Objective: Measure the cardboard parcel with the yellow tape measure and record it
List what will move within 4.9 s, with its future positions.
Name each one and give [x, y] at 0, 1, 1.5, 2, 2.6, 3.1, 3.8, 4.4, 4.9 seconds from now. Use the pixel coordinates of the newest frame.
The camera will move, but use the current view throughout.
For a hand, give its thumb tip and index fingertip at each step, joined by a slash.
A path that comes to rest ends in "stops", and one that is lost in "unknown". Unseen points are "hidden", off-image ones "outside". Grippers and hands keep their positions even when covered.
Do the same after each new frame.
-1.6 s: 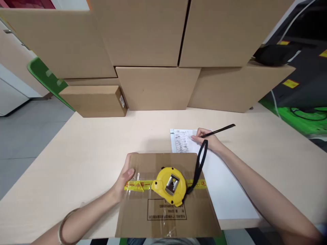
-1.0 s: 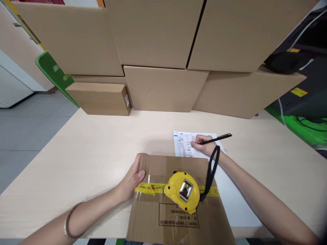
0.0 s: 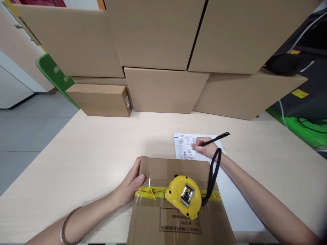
taped cardboard parcel: [179, 201] [179, 202] [179, 202] [179, 202] [179, 202] [180, 206] [179, 206] [178, 208] [177, 210]
yellow tape measure: [184, 195] [184, 195] [184, 195] [184, 195] [184, 195] [184, 195] [184, 195] [147, 188] [210, 181]
black pen: [214, 140] [214, 138] [215, 139] [215, 138] [213, 137] [202, 131] [201, 145] stops
left hand: [143, 172]/[152, 163] [143, 172]/[151, 162] [143, 173]/[152, 163] [143, 173]/[151, 163] [143, 173]/[151, 162] [141, 172]/[143, 152] [133, 166]/[154, 165] [128, 163]/[151, 166] [141, 177]/[154, 166]
right hand: [190, 145]/[200, 149] [190, 145]/[201, 148] [192, 144]/[201, 147] [191, 145]/[202, 147] [190, 143]/[189, 140] [194, 140]/[202, 147] [196, 199]/[189, 162] [144, 202]/[138, 176] [204, 193]/[199, 178]

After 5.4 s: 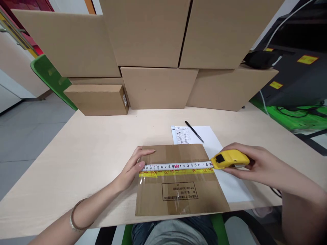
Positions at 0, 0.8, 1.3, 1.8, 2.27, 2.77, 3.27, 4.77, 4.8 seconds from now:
taped cardboard parcel: [178, 180] [184, 181] [182, 179] [182, 177] [180, 178] [178, 180] [183, 150] hidden hidden
yellow tape measure: [230, 160] [204, 184] [198, 188] [177, 132] [201, 202] [227, 168] [284, 154] [164, 143] [156, 145]
left hand: [143, 161]/[153, 153] [146, 164]/[156, 152] [185, 244]/[188, 202] outside/[201, 207] [181, 244]/[200, 229] [142, 153]/[147, 144] [152, 175]/[140, 126] unknown
right hand: [223, 167]/[221, 159] [199, 192]/[194, 180] [204, 194]/[186, 184] [182, 133]/[169, 128] [210, 204]/[196, 197] [228, 173]/[223, 160] [256, 159]/[253, 139] [167, 153]/[170, 145] [159, 154]/[160, 146]

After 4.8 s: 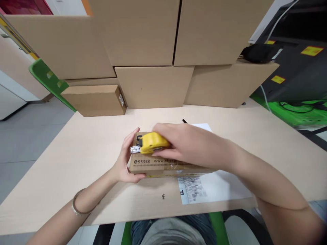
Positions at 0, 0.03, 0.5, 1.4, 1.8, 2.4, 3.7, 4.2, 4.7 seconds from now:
yellow tape measure: [153, 143] [146, 145] [172, 158] [173, 168] stops
black pen: [185, 122] [185, 122] [185, 122] [190, 128] [193, 119] [206, 126] stops
right hand: [157, 153]/[160, 145] [149, 154]/[150, 146] [168, 161]/[167, 144] [190, 130]/[193, 138] [191, 126]/[188, 134] [185, 131]/[191, 132] [185, 133]/[192, 133] stops

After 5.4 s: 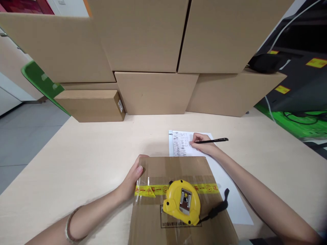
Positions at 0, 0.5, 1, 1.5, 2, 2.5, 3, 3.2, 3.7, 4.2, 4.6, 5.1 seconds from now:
yellow tape measure: [183, 201] [183, 201] [183, 201] [183, 201] [183, 201] [183, 201] [183, 201] [183, 201] [182, 202] [143, 190] [165, 190] [241, 185]
black pen: [211, 141] [211, 139] [211, 139] [211, 138] [212, 140] [211, 141] [202, 136] [198, 139] [195, 149] stops
left hand: [143, 165]/[149, 165] [142, 165]/[149, 164] [142, 165]/[149, 164] [142, 165]/[150, 164] [142, 165]/[150, 164] [142, 165]/[150, 164] [143, 165]/[150, 165] [142, 165]/[150, 162] [141, 166]/[154, 162] [131, 163]/[150, 164] [142, 182]/[152, 167] [142, 183]/[153, 168]
right hand: [190, 144]/[197, 144] [190, 144]/[197, 144] [191, 144]/[197, 143] [191, 145]/[198, 145] [189, 145]/[196, 145] [188, 144]/[196, 144] [195, 141]/[209, 148] [198, 141]/[208, 149] [176, 220]/[177, 183] [145, 198]/[134, 177] [168, 196]/[157, 179] [245, 195]/[241, 176]

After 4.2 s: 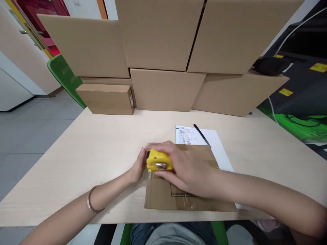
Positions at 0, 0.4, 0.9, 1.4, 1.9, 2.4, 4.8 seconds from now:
taped cardboard parcel: [186, 177] [187, 177] [187, 177] [188, 176] [188, 175] [185, 176] [193, 159]
yellow tape measure: [159, 161] [176, 164] [241, 169] [214, 157] [187, 171] [219, 204] [275, 142]
left hand: [145, 145]/[160, 149] [155, 161]/[162, 151] [155, 161]/[163, 151] [155, 162]/[162, 151] [151, 153]/[162, 150] outside/[195, 211] [156, 179]/[154, 144]
right hand: [159, 170]/[152, 151] [177, 172]/[169, 157] [243, 178]/[241, 162] [208, 166]/[203, 147] [194, 175]/[179, 172] [233, 211]/[212, 216] [261, 132]/[246, 137]

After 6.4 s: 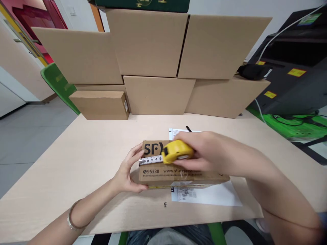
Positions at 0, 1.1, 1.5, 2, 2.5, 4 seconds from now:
taped cardboard parcel: [182, 165] [178, 186] stops
yellow tape measure: [177, 152] [187, 180] stops
black pen: [189, 129] [189, 129] [192, 133] [205, 135] stops
left hand: [145, 190]/[141, 153] [144, 157]/[153, 151] [143, 157]/[152, 150] stops
right hand: [175, 162]/[182, 156] [190, 141]/[195, 146] [192, 136]/[196, 142] [186, 139]/[192, 140] [185, 143]/[191, 143] [187, 145]/[192, 143]

